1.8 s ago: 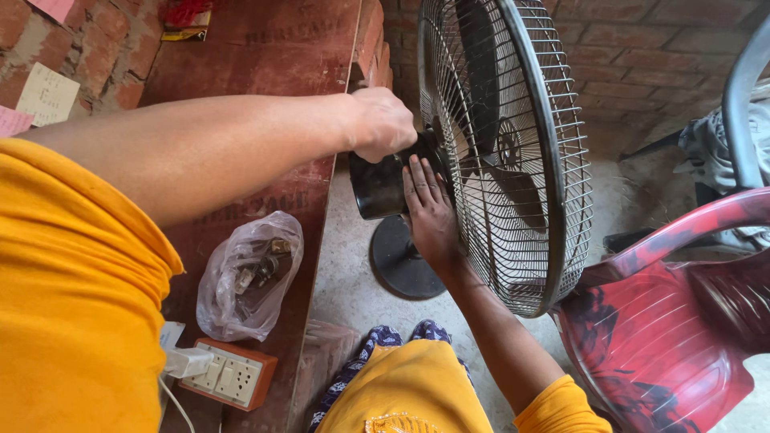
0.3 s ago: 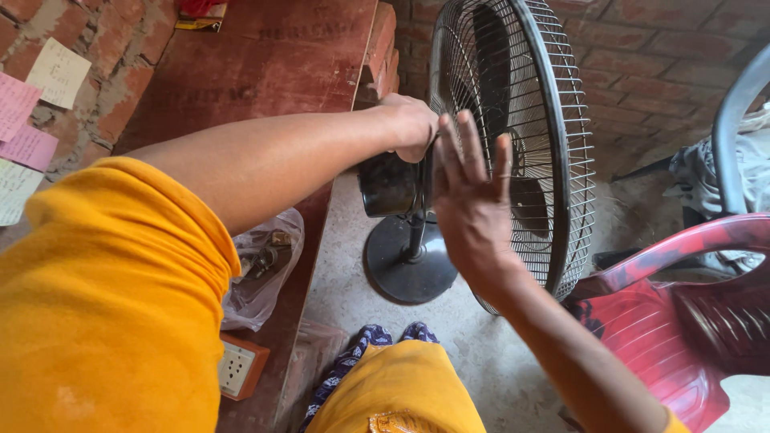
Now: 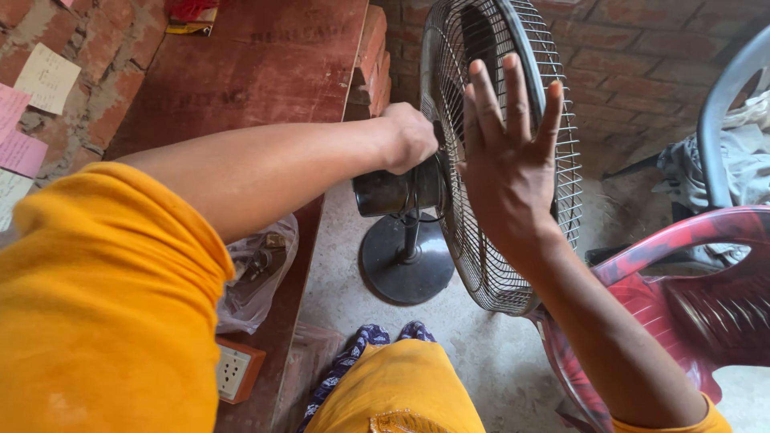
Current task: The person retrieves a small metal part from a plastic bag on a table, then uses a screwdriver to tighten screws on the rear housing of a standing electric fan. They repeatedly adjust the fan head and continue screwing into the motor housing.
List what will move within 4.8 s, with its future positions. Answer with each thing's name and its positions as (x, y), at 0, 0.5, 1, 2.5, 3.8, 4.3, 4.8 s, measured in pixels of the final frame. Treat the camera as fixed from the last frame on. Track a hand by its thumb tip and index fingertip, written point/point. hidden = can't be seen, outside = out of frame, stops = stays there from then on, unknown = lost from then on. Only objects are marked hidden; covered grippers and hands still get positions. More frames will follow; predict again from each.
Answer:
left hand: (399, 154)/(405, 155) (382, 142)/(378, 135) (386, 138)/(379, 149) (392, 141)/(395, 142) (376, 150)/(384, 153) (386, 139)/(379, 146) (376, 136)/(374, 143)

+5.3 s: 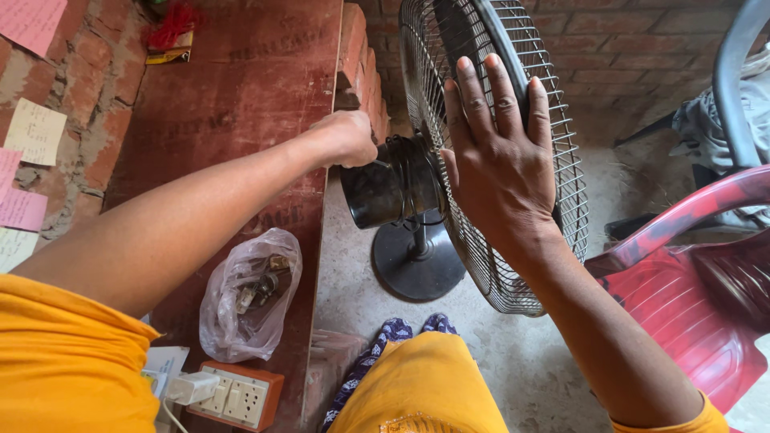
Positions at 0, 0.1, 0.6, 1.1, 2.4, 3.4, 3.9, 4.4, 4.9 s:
black standing electric fan: (463, 171) (461, 169) (457, 175) (457, 174) (460, 187) (455, 186) (452, 186) (449, 188) (435, 191)
black-handled screwdriver: (377, 159) (377, 160) (379, 162) hidden hidden hidden hidden (282, 211) (256, 242)
left hand: (348, 153)/(348, 155) (352, 151)/(349, 153) (356, 153)/(358, 145) (363, 154)/(369, 151) (380, 177)/(372, 181) (366, 167)/(369, 167) (359, 167)/(357, 156) (287, 213)/(288, 209) (259, 250)/(263, 239)

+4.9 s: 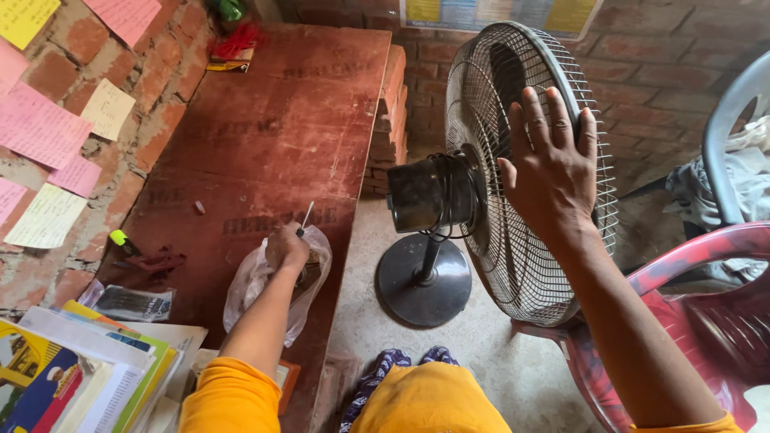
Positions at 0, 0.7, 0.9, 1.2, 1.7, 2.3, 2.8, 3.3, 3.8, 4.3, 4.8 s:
black standing electric fan: (496, 188) (482, 183) (481, 182) (479, 183) (489, 187) (495, 185) (510, 189) (510, 192) (514, 194) (517, 195) (525, 195)
black-handled screwdriver: (302, 227) (290, 239) (288, 245) (277, 238) (287, 265) stops
left hand: (297, 239)/(301, 230) (289, 248)/(291, 233) (288, 253)/(287, 239) (293, 252)/(286, 236) (357, 191)/(338, 166) (418, 169)/(404, 139) (520, 137)/(518, 90) (588, 116)/(598, 75) (585, 124)/(598, 88) (580, 125)/(597, 89) (574, 118)/(588, 82)
right hand: (500, 163)/(517, 105) (506, 159)/(525, 103) (504, 157)/(523, 101) (506, 160)/(524, 106) (516, 160)/(530, 104) (515, 156)/(531, 103) (525, 152)/(571, 90) (538, 156)/(602, 103) (544, 164)/(607, 109) (544, 162)/(610, 108) (545, 175)/(608, 103)

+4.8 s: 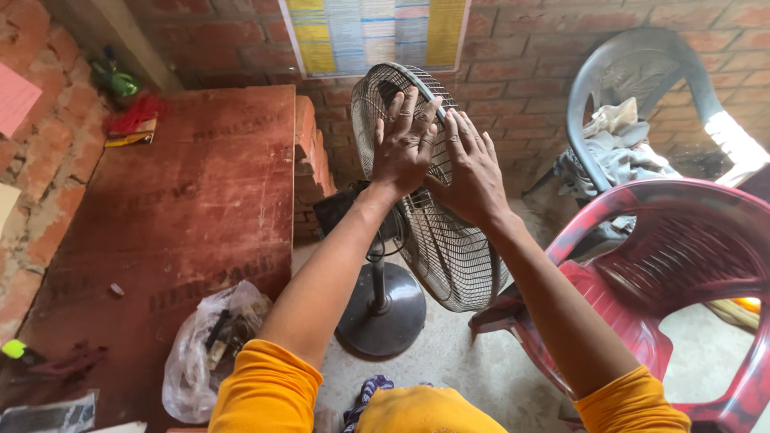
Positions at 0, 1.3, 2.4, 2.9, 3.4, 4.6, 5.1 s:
black standing electric fan: (415, 202) (425, 202) (422, 198) (440, 193) (440, 199) (447, 204) (451, 197)
left hand: (435, 129)/(438, 99) (458, 142)/(406, 94) (457, 143)/(411, 96) (453, 144)/(407, 96) (444, 151)/(402, 115) (442, 147)/(402, 128) (442, 147)/(404, 131)
right hand: (426, 181)/(453, 112) (447, 173)/(476, 119) (472, 149)/(462, 118) (453, 127)/(432, 99) (437, 127)/(418, 99) stops

